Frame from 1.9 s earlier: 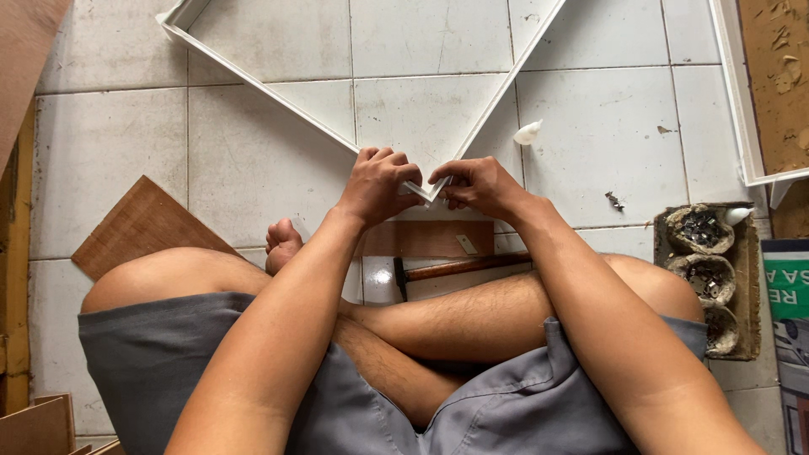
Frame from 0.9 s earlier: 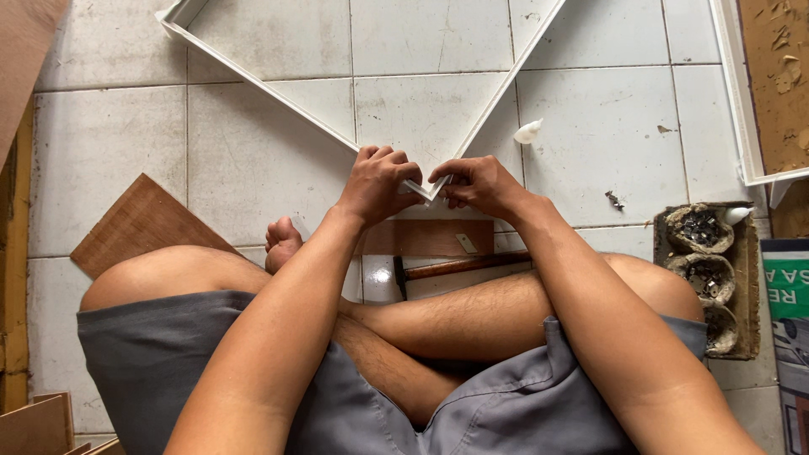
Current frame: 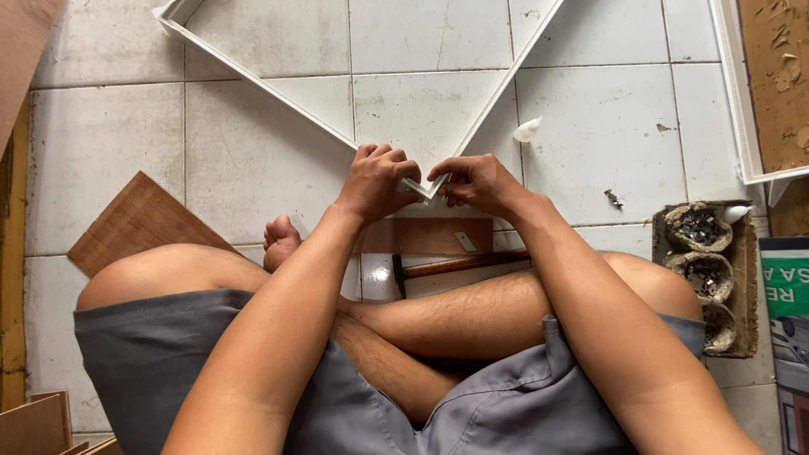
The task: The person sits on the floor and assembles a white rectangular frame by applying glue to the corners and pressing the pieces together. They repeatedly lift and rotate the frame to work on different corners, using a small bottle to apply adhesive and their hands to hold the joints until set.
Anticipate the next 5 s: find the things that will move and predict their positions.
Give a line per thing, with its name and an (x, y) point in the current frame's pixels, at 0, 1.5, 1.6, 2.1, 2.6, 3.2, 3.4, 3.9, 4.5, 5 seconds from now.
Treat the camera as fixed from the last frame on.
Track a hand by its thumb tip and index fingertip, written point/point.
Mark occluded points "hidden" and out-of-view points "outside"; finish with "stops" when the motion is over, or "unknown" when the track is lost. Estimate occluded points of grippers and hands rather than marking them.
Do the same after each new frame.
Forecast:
white rectangular frame: (370, 48) (385, 6) (387, 3) outside outside (401, 20) (423, 50) (375, 163) (364, 159) (367, 161)
left hand: (418, 194)/(415, 183) (362, 134)/(312, 140) (362, 141)/(321, 141) (343, 124)/(335, 133) (323, 107)/(331, 126) (307, 67)/(316, 93) (289, 39)/(318, 52) outside outside/(340, 2) outside/(330, 18)
right hand: (442, 192)/(429, 178) (460, 119)/(476, 147) (455, 129)/(473, 154) (476, 100)/(469, 115) (467, 109)/(471, 127) (495, 68)/(500, 101) (504, 91)/(505, 117) (415, 210)/(450, 209) (369, 230)/(404, 226) (557, 126)/(561, 103)

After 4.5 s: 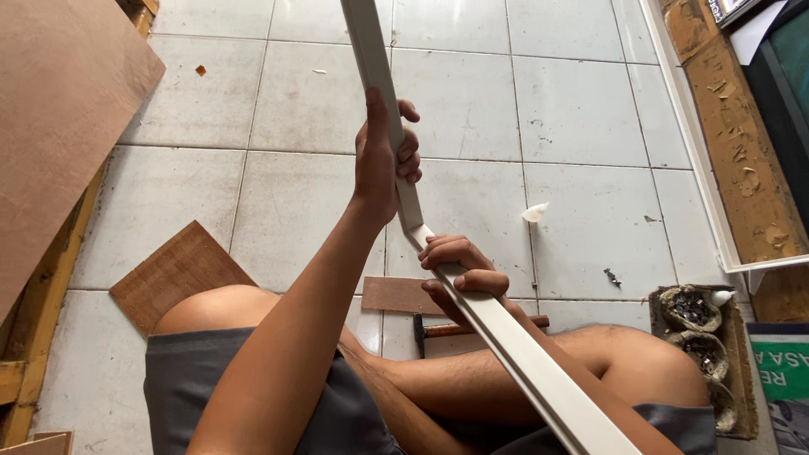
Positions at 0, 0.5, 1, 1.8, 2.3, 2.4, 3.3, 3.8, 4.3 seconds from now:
small white glue bottle: (533, 214) (533, 214) (524, 202) (462, 235) stops
left hand: (367, 90)/(413, 115) (355, 98)/(405, 125) (360, 103)/(407, 132) (379, 115)/(422, 143) stops
right hand: (420, 285)/(454, 283) (567, 214)/(570, 196) (508, 204)/(506, 200) (450, 246)/(461, 246) (446, 244)/(462, 248) stops

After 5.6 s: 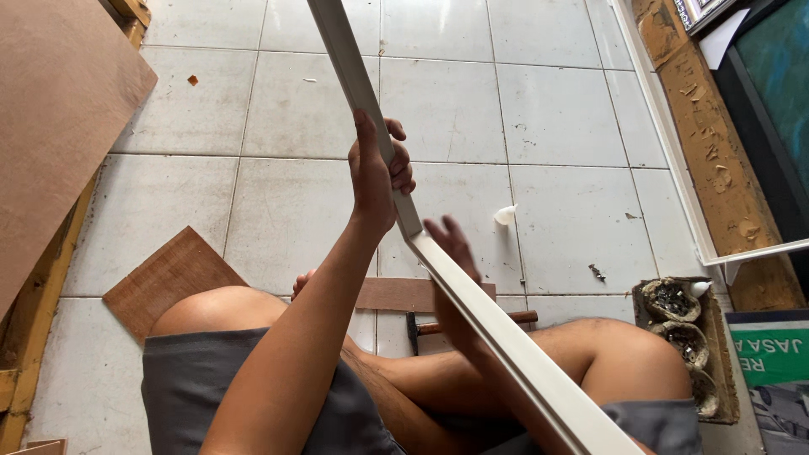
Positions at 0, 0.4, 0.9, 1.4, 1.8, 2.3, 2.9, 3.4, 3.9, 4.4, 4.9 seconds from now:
white rectangular frame: (417, 234) (413, 231) (405, 221) (438, 183) (427, 128) (371, 107) (384, 104) (391, 93) (387, 97) stops
left hand: (354, 112)/(401, 136) (347, 107)/(396, 132) (333, 103)/(379, 127) (324, 113)/(367, 145) (323, 149)/(360, 185) (320, 216)/(352, 235) (347, 207)/(354, 227) (378, 214)/(359, 231) (409, 277)/(408, 243) (422, 298)/(420, 260) (422, 297)/(426, 249)
right hand: (441, 257)/(457, 216) (432, 266)/(445, 230) (428, 278)/(433, 251) (469, 224)/(469, 219) (473, 202)/(472, 203) (446, 199)/(448, 213) (455, 202)/(446, 220) (458, 264)/(457, 245) (441, 268)/(450, 268) (459, 259)/(461, 258) (460, 264)/(460, 259)

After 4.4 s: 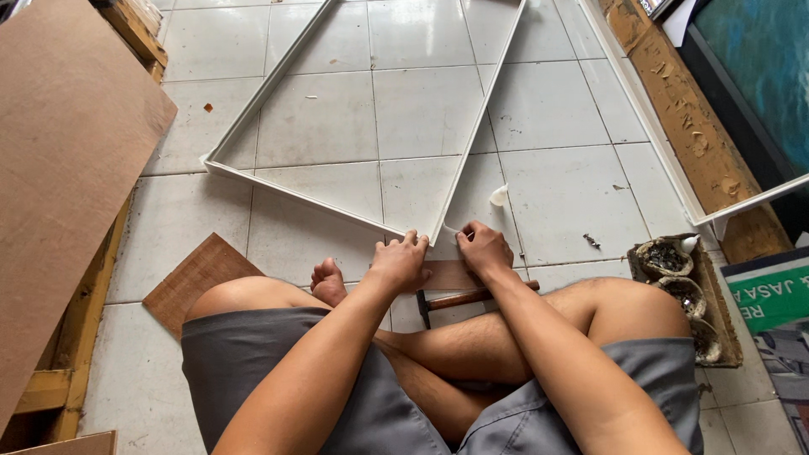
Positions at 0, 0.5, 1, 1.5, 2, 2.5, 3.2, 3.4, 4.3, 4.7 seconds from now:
white rectangular frame: (377, 91) (377, 95) (379, 95) (378, 94) (380, 92) (375, 82) (389, 82) (387, 76) (374, 84) (376, 66)
left hand: (429, 274)/(424, 241) (428, 272)/(428, 230) (425, 270)/(429, 242) (427, 258)/(421, 226) (375, 240)/(367, 216) (363, 212)/(329, 190) (364, 215)/(337, 204) (375, 215)/(350, 205) (395, 216)/(372, 188) (464, 188)/(453, 152)
right hand: (459, 236)/(461, 236) (460, 240)/(461, 236) (461, 240)/(461, 236) (460, 240)/(460, 237) (466, 240)/(464, 234) (468, 243)/(468, 234) (503, 210)/(502, 202) (560, 203)/(556, 193) (567, 219)/(546, 206) (570, 211)/(558, 187)

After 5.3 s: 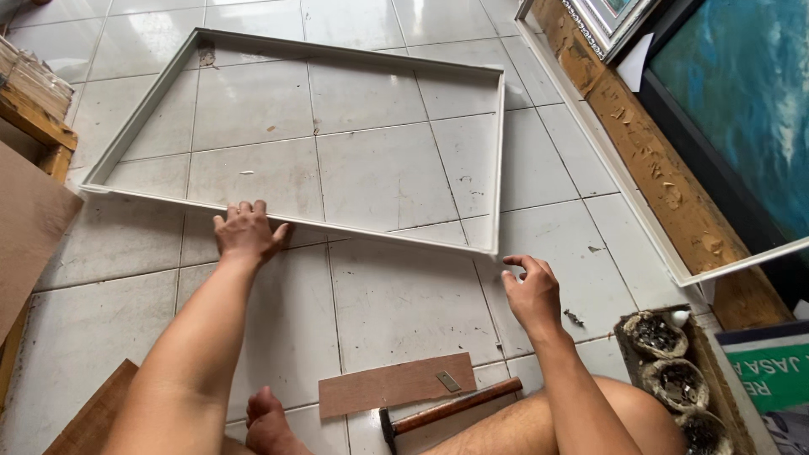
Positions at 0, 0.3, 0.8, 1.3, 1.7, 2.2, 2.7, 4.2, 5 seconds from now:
white rectangular frame: (316, 136) (328, 132) (330, 159) (343, 164) (376, 181) (362, 171) (357, 166) (339, 329) (330, 375)
left hand: (286, 228)/(261, 213) (332, 220)/(301, 207) (421, 231)/(399, 215) (286, 316)/(270, 346) (374, 363)/(350, 383) (336, 329)/(312, 341) (338, 312)/(307, 311) (232, 265)/(289, 290) (257, 252)/(315, 284)
right hand: (506, 277)/(504, 264) (503, 277)/(501, 265) (480, 285)/(477, 274) (409, 325)/(405, 315) (389, 344)/(413, 341) (423, 335)/(428, 325) (432, 275)/(432, 279) (388, 352)/(406, 354) (346, 439)/(380, 441)

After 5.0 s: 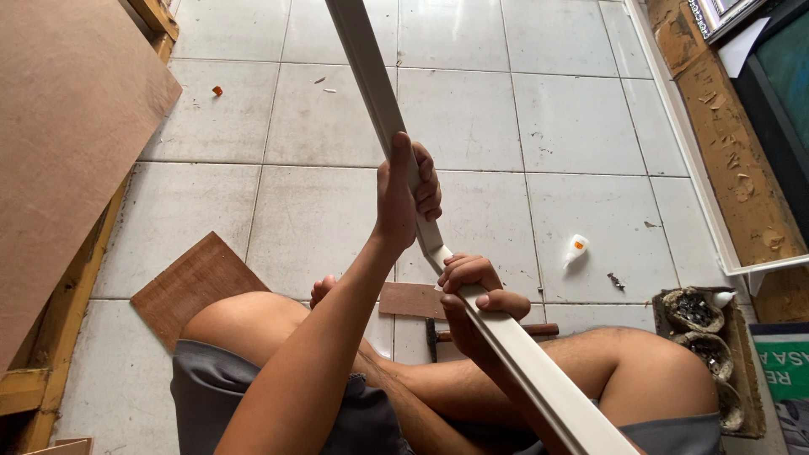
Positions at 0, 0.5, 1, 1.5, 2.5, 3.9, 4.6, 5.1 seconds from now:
white rectangular frame: (436, 246) (432, 248) (429, 245) (426, 256) (422, 260) stops
small white glue bottle: (576, 249) (576, 249) (570, 254) (525, 230) (461, 246) (458, 243) (467, 242) (504, 219)
left hand: (393, 132)/(426, 176) (390, 132)/(423, 174) (390, 128)/(421, 173) (401, 134)/(426, 181) (411, 134)/(432, 183) (410, 133)/(431, 184) (410, 132)/(431, 182) (400, 131)/(425, 179)
right hand: (443, 298)/(477, 300) (432, 295)/(460, 291) (581, 261)/(556, 241) (519, 229)/(520, 227) (454, 263)/(445, 249) (449, 258)/(431, 239) (452, 255)/(460, 258) (494, 233)/(494, 219)

